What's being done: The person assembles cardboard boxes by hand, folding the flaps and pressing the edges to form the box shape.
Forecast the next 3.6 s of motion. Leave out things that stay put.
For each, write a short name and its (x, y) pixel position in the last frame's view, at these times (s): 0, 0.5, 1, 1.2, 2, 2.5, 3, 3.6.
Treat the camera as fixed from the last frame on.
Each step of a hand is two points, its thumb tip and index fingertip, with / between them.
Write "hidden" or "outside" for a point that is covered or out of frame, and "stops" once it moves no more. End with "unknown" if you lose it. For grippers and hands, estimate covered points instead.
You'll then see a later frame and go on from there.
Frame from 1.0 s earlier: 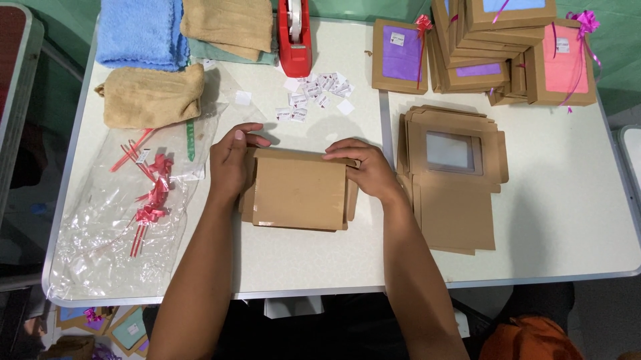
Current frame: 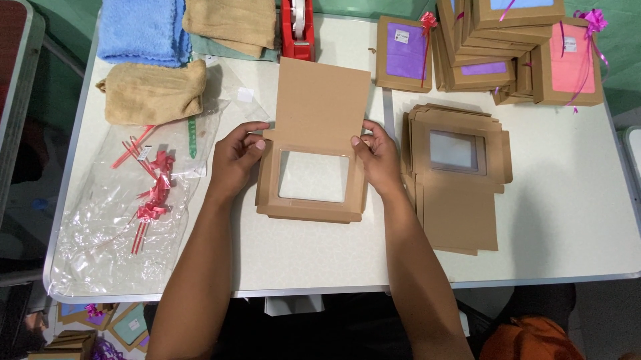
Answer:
brown cardboard window box: (314, 150) (315, 151) (318, 145) (322, 140) (322, 136) (325, 133) stops
left hand: (259, 143)/(264, 127) (271, 145)/(271, 128) (267, 146)/(272, 130) (269, 143)/(285, 137) (267, 141)/(270, 138) (278, 151)/(273, 141) (281, 161)/(272, 149) (278, 159)/(269, 149)
right hand: (356, 140)/(359, 124) (356, 139)/(358, 123) (359, 138)/(360, 123) (361, 136)/(362, 122) (362, 138)/(373, 116) stops

